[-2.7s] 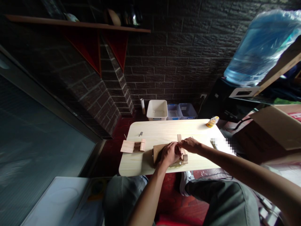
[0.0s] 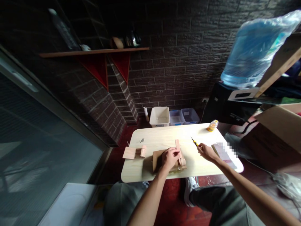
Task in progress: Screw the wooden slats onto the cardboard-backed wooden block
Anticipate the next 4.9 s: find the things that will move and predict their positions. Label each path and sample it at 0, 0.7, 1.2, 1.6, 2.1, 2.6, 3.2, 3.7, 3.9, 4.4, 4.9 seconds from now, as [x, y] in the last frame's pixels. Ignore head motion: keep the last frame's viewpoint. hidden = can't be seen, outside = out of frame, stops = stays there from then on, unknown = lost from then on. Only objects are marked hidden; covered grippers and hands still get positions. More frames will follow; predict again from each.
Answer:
yellow and black screwdriver: [191, 150] [182, 150] [180, 149] stops

